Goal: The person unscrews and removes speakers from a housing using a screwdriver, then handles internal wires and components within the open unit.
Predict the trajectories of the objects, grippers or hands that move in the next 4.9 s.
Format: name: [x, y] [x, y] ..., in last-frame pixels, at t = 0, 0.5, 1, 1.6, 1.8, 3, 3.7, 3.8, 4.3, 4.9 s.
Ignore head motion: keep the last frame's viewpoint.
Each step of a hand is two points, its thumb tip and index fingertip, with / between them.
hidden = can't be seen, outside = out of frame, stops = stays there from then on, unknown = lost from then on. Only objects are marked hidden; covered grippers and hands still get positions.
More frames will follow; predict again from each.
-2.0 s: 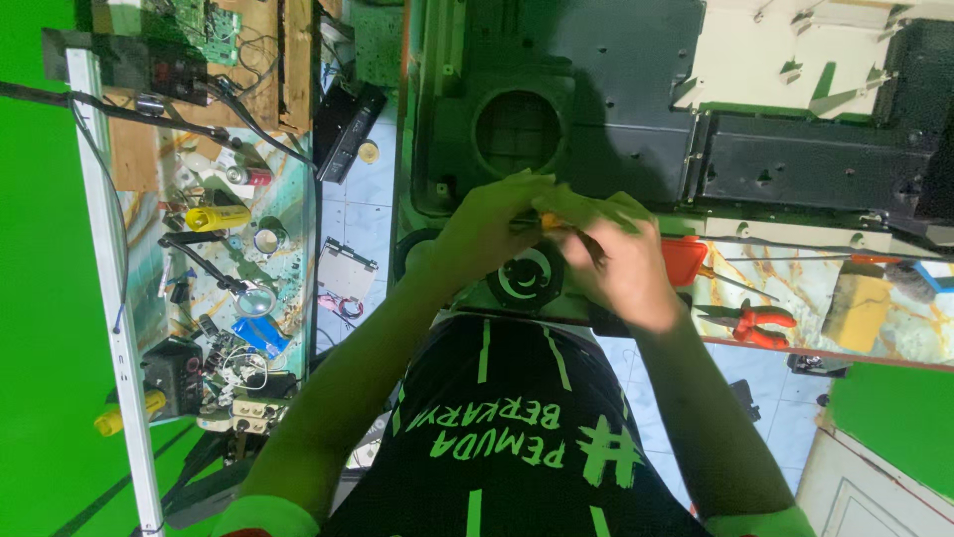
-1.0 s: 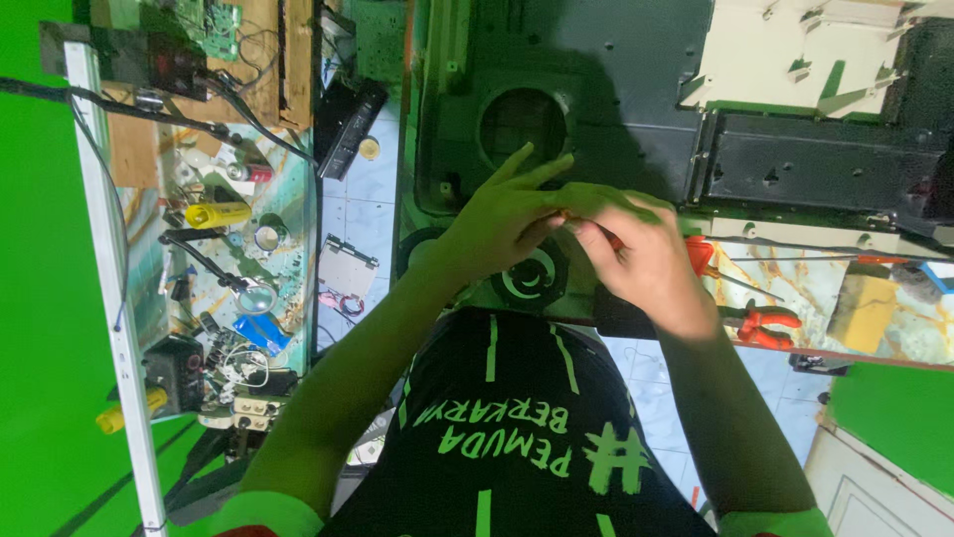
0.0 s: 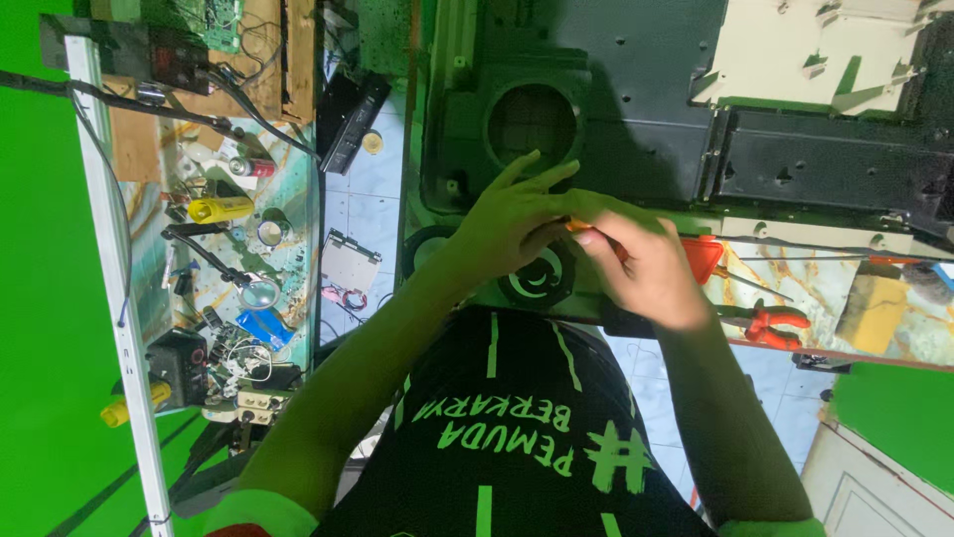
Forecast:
orange and black screwdriver: [575, 225] [572, 231] [586, 242] [580, 223] [579, 218] [527, 217] [609, 307] [624, 312] [644, 330] [640, 310]
left hand: [567, 235]/[583, 207] [565, 238]/[582, 215] [576, 249]/[579, 235] [578, 229]/[567, 213] [572, 229]/[570, 212] [542, 237]/[536, 252] [620, 323]/[617, 301] [624, 329]/[622, 313] [632, 333]/[629, 310] [627, 318]/[625, 302]
right hand: [583, 238]/[583, 237] [576, 232]/[572, 216] [578, 252]/[584, 230] [591, 229]/[585, 218] [590, 228]/[588, 219] [591, 275]/[590, 290] [687, 337]/[685, 337] [702, 344]/[699, 343] [672, 327]/[663, 313] [667, 299]/[655, 292]

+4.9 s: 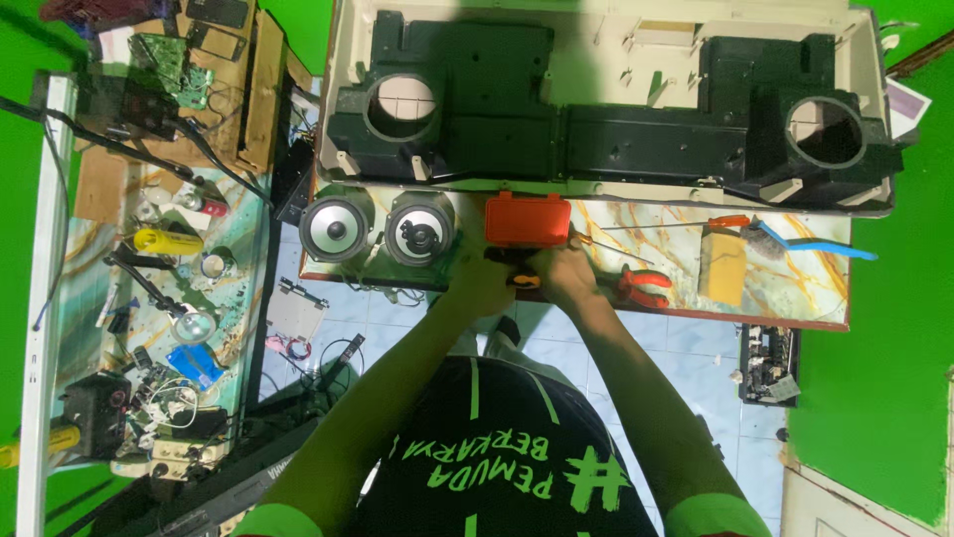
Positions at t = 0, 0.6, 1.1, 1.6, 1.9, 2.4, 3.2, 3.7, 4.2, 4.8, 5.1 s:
orange and black screwdriver: [522, 279] [519, 275] [520, 274] [519, 273] [510, 273] [482, 283] [358, 275] [344, 236] [404, 166] [518, 106] [527, 107]
left hand: [509, 285]/[510, 275] [509, 285]/[516, 268] [512, 289]/[511, 277] [508, 286]/[510, 271] [506, 280]/[510, 270] [460, 279]/[469, 287] [363, 257]/[369, 266] [335, 214]/[349, 217] [353, 160]/[364, 163] [380, 144]/[379, 145] [385, 142]/[385, 143]
right hand: [546, 270]/[537, 266] [545, 267]/[525, 260] [532, 266]/[520, 256] [536, 268]/[524, 257] [529, 263]/[523, 250] [528, 284]/[525, 270] [361, 261]/[361, 248] [327, 285]/[319, 266] [366, 222]/[360, 209] [406, 152]/[405, 146] [404, 147]/[400, 141]

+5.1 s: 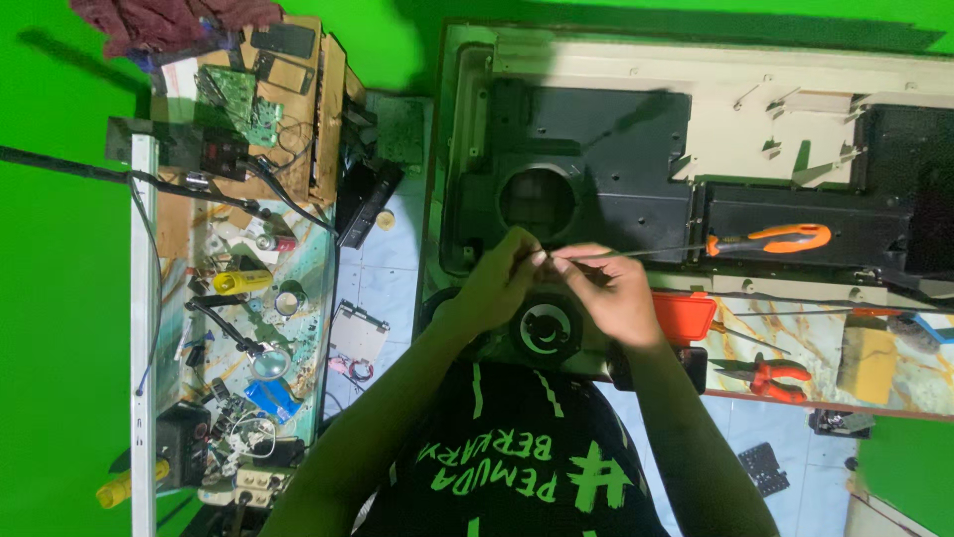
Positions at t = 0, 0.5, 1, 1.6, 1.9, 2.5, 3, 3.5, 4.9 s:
orange and black screwdriver: [723, 245] [749, 264] [754, 266] [728, 265] [714, 267] [622, 278] [600, 260] [605, 286] [592, 293]
left hand: [539, 259]/[536, 257] [527, 267]/[530, 260] [534, 275]/[536, 264] [530, 281]/[540, 265] [531, 282]/[534, 255] [514, 263]/[516, 252] stops
right hand: [562, 267]/[556, 259] [579, 259]/[578, 258] [577, 270]/[577, 267] [570, 279]/[569, 272] [568, 279]/[569, 271] [551, 280]/[551, 270] [541, 274]/[545, 272] [539, 283]/[542, 268] [538, 281]/[544, 273]

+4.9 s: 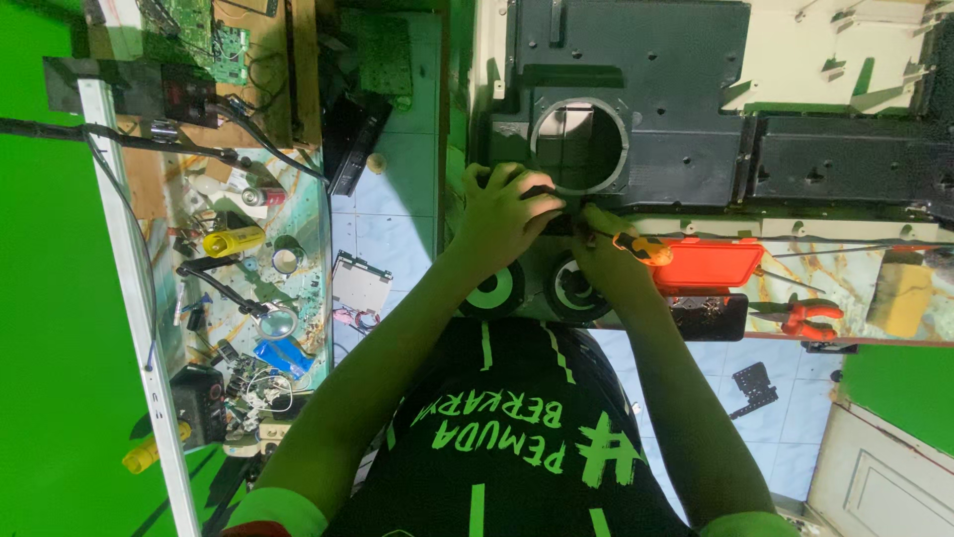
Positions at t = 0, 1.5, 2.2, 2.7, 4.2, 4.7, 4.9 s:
orange and black screwdriver: [635, 245] [628, 236] [630, 243] [630, 242] [621, 227] stops
left hand: [551, 218]/[557, 207] [627, 258]/[641, 231] [610, 251]/[622, 224] [620, 253]/[619, 224] [611, 242]/[614, 210] [616, 245]/[613, 218] [619, 245]/[618, 213]
right hand: [574, 235]/[580, 225] [585, 241]/[577, 218] [643, 271]/[651, 249] [657, 261]/[647, 238] [649, 251]/[647, 212] [652, 250]/[646, 222] [651, 246]/[645, 211]

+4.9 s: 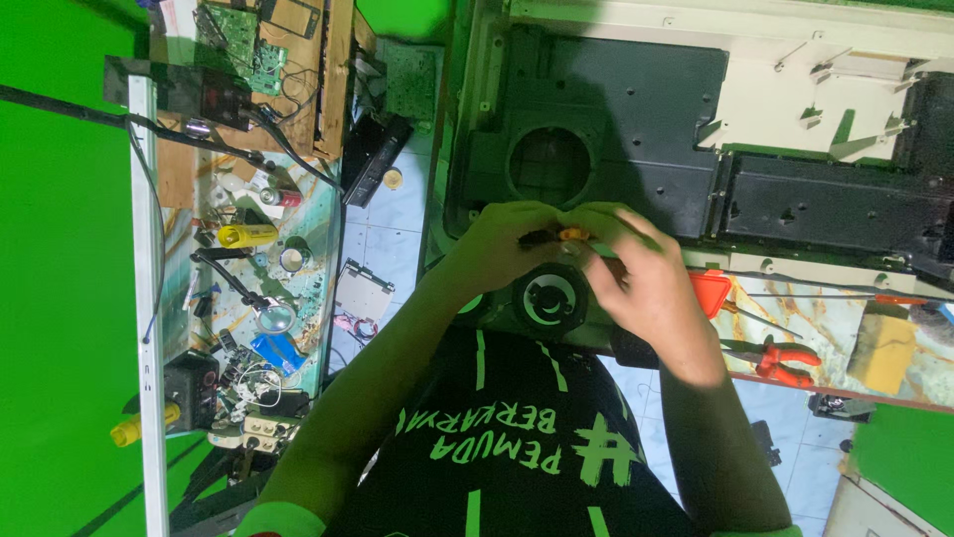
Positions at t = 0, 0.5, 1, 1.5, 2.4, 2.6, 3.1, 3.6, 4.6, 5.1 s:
orange and black screwdriver: [571, 234] [578, 229] [574, 237] [558, 240] [561, 244] [562, 243] [563, 246] [564, 249] [573, 240] [552, 187]
left hand: [566, 252]/[568, 222] [557, 256]/[567, 221] [563, 255]/[574, 224] [553, 257]/[565, 224] [558, 256]/[569, 237] [563, 252]/[568, 237] [562, 254]/[566, 239] [563, 257]/[569, 234] [570, 265]/[577, 224] [519, 252]/[526, 244]
right hand: [586, 251]/[581, 217] [577, 239]/[598, 217] [577, 245]/[588, 220] [571, 257]/[577, 224] [578, 257]/[568, 242] [581, 254]/[571, 239] [576, 253]/[569, 239] [576, 259]/[576, 249] [566, 266]/[559, 235] [522, 290]/[532, 284]

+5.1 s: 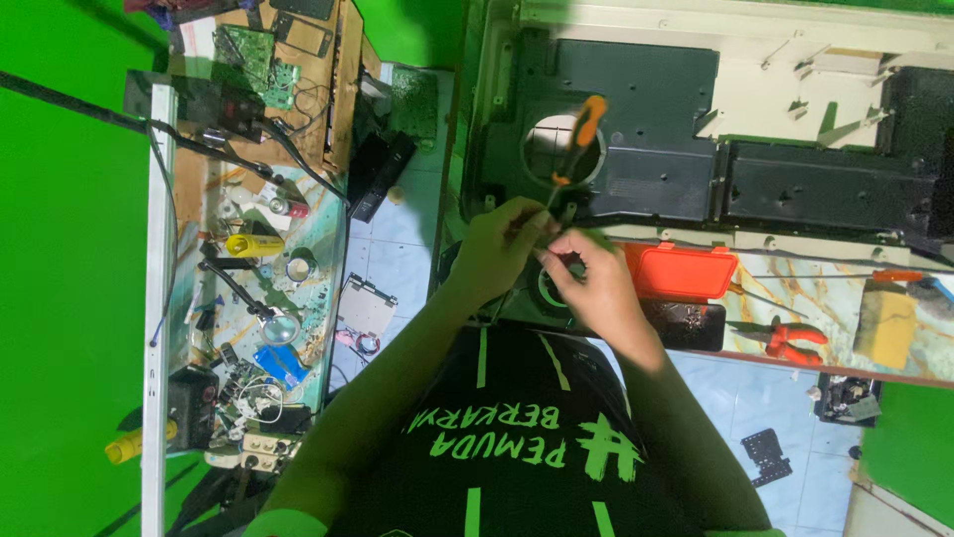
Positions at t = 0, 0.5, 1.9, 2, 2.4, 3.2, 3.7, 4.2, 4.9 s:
orange and black screwdriver: [571, 157] [531, 238] [664, 298] [660, 293] [661, 298] [662, 295] [665, 301] [702, 343] [706, 356]
left hand: [540, 220]/[546, 214] [511, 295]/[504, 304] [672, 332]/[662, 320] [652, 329]/[645, 323] [652, 336]/[643, 327] [655, 335]/[645, 330] [655, 334]/[649, 322] [689, 365]/[690, 347] [680, 351]/[681, 340]
right hand: [544, 256]/[553, 251] [561, 309]/[567, 312] [714, 345]/[706, 330] [688, 329]/[677, 316] [663, 316]/[664, 313] [667, 318]/[666, 312] [670, 325]/[670, 323] [707, 335]/[709, 324] [699, 360]/[699, 341]

